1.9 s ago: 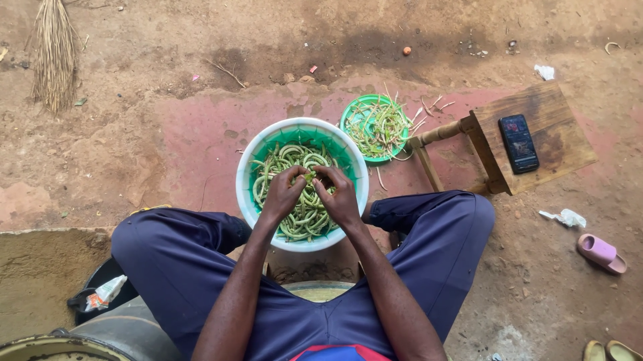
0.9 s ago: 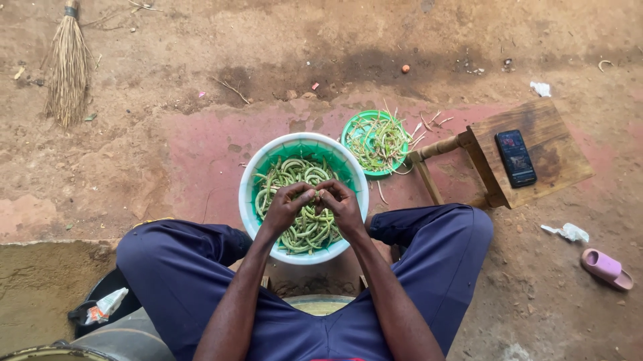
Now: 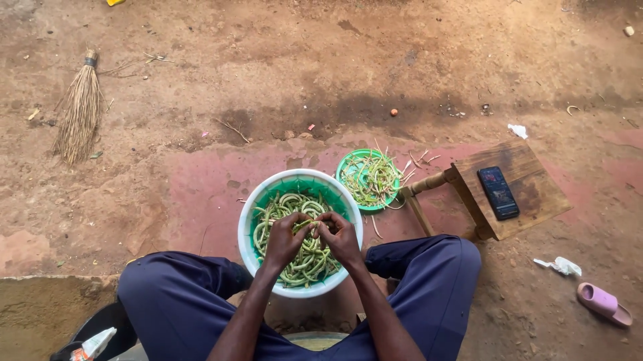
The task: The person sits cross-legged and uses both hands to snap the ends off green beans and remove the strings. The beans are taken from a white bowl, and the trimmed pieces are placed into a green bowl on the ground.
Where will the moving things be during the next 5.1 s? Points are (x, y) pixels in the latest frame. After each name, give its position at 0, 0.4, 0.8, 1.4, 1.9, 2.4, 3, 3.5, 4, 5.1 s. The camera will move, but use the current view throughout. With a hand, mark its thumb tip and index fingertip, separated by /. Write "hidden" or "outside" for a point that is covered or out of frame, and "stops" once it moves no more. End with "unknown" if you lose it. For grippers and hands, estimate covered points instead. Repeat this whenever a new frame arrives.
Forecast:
green bean pod: (312, 225) (312, 225) (310, 225) (312, 227) (307, 224) (301, 225) (296, 219) (338, 213) hidden hidden
left hand: (313, 225)/(313, 221) (314, 224)/(312, 222) (311, 220)/(315, 222) (315, 228)/(317, 235) (302, 230)/(303, 223) (305, 231)/(303, 222) (300, 216)/(302, 211) (324, 223)/(313, 203) (283, 198)/(280, 187) (314, 213)/(314, 216)
right hand: (319, 224)/(315, 221) (320, 219)/(318, 221) (318, 221)/(317, 221) (319, 224)/(317, 219) (319, 225)/(315, 216) (311, 228)/(306, 224) (307, 230)/(309, 217) (332, 216)/(334, 214) (341, 205)/(341, 198) (285, 263)/(286, 242)

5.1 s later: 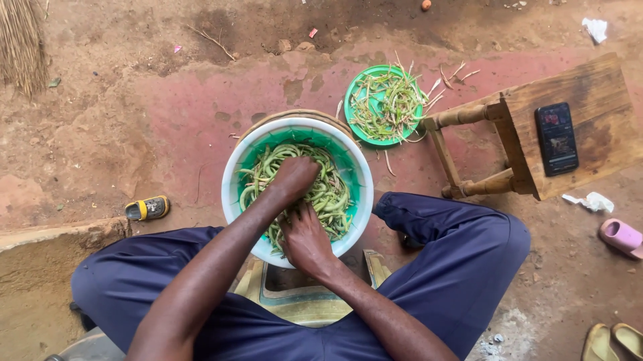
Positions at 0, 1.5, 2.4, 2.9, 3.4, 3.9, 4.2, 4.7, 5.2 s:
pale bean pod: hidden (292, 213) (301, 220) (303, 217) (297, 215) (305, 210) (303, 213) (302, 204) (301, 207)
left hand: (314, 173)/(314, 175) (295, 211)/(295, 208) (301, 213)/(303, 208) (306, 217)/(306, 209) (299, 218)/(305, 211) (297, 206)/(307, 206) (298, 202)/(304, 205) (297, 206)/(307, 197) (298, 207)/(302, 204)
right hand: (280, 242)/(279, 218) (291, 225)/(288, 218) (300, 226)/(298, 231) (308, 221)/(302, 228) (309, 221)/(305, 223) (309, 215)/(310, 218) (304, 214)/(301, 219) (307, 202)/(303, 205) (302, 205)/(299, 212)

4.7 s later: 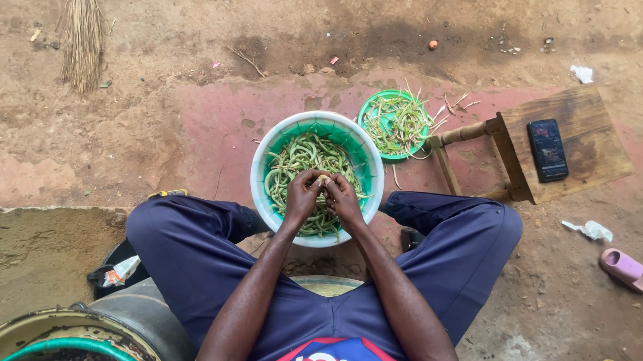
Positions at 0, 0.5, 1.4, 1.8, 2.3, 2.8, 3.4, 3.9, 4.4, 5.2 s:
left hand: (318, 181)/(328, 174) (320, 181)/(323, 180) (310, 168)/(313, 169) (316, 173)/(321, 169) (310, 161)/(306, 153) (304, 159)/(304, 158) (314, 170)/(316, 164) (313, 173)/(306, 159) (306, 143)/(303, 141) (307, 151)/(308, 145)
right hand: (327, 179)/(323, 182) (322, 182)/(319, 188) (327, 186)/(320, 182) (324, 187)/(319, 182) (394, 154)/(393, 149) (361, 166)/(359, 159) (331, 184)/(335, 178) (316, 196)/(322, 187) (328, 186)/(327, 183) (327, 185)/(326, 180)

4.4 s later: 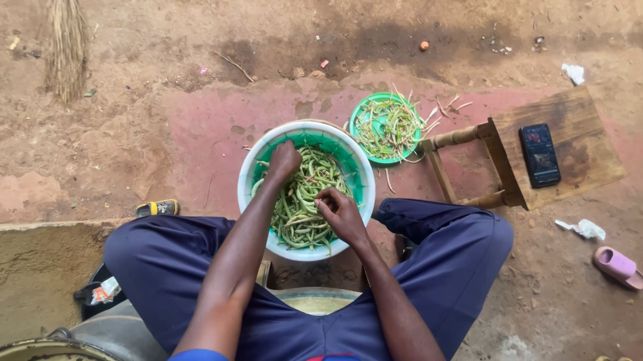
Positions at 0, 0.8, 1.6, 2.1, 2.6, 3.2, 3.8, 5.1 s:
curved green bean pod: hidden (290, 164) (313, 202) (325, 195) (323, 198) (328, 198) (327, 199) (319, 199)
left hand: (295, 153)/(293, 151) (295, 165)/(297, 157) (307, 190)/(311, 184) (309, 190)/(316, 184) (311, 191)/(313, 190) (314, 193)/(318, 190) (318, 196)/(318, 193) (310, 189)/(312, 200)

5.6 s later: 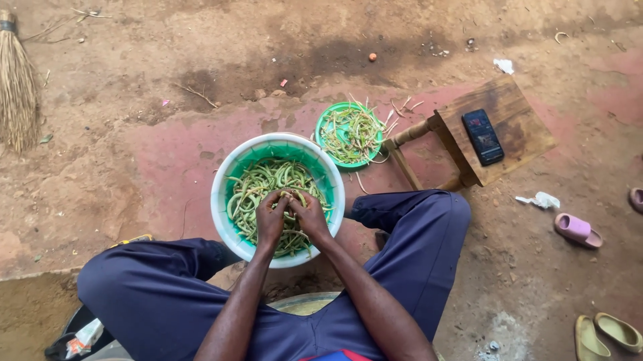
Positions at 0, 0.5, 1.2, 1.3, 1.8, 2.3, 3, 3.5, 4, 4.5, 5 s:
curved green bean pod: (294, 195) (295, 197) (285, 199) (287, 199) (289, 198) (296, 190) (300, 187) (304, 178) (295, 191) (304, 184) (300, 184)
left hand: (285, 194)/(292, 190) (282, 194)/(287, 196) (275, 196)/(280, 195) (276, 196)/(281, 194) (277, 193)/(281, 195) (267, 185)/(273, 184) (287, 197)/(286, 191) (273, 187)/(266, 183) (282, 192)/(282, 186) stops
right hand: (288, 196)/(283, 195) (285, 196)/(284, 202) (286, 207)/(284, 213) (286, 207)/(284, 212) (288, 207)/(284, 210) (290, 196)/(289, 198) (295, 187)/(289, 184) (304, 182)/(297, 175) (288, 195)/(282, 186) (299, 189)/(293, 190) (292, 193)/(293, 199)

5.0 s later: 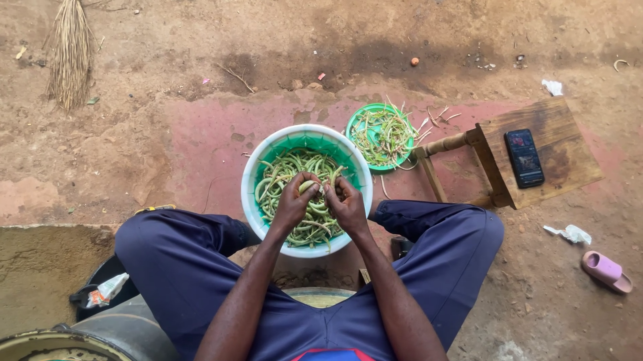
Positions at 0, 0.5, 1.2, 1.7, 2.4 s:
curved green bean pod: (335, 178) (336, 180) (338, 193) (326, 203) (342, 190)
plump green bean pod: (306, 186) (310, 189) (306, 190) (307, 195) (326, 188)
left hand: (317, 184)/(320, 180) (328, 189)/(324, 187) (308, 192)/(308, 192) (306, 203)/(308, 192) (330, 194)/(330, 178)
right hand: (325, 186)/(325, 192) (329, 185)/(328, 193) (329, 192)/(335, 192) (318, 205)/(320, 201) (331, 193)/(328, 186)

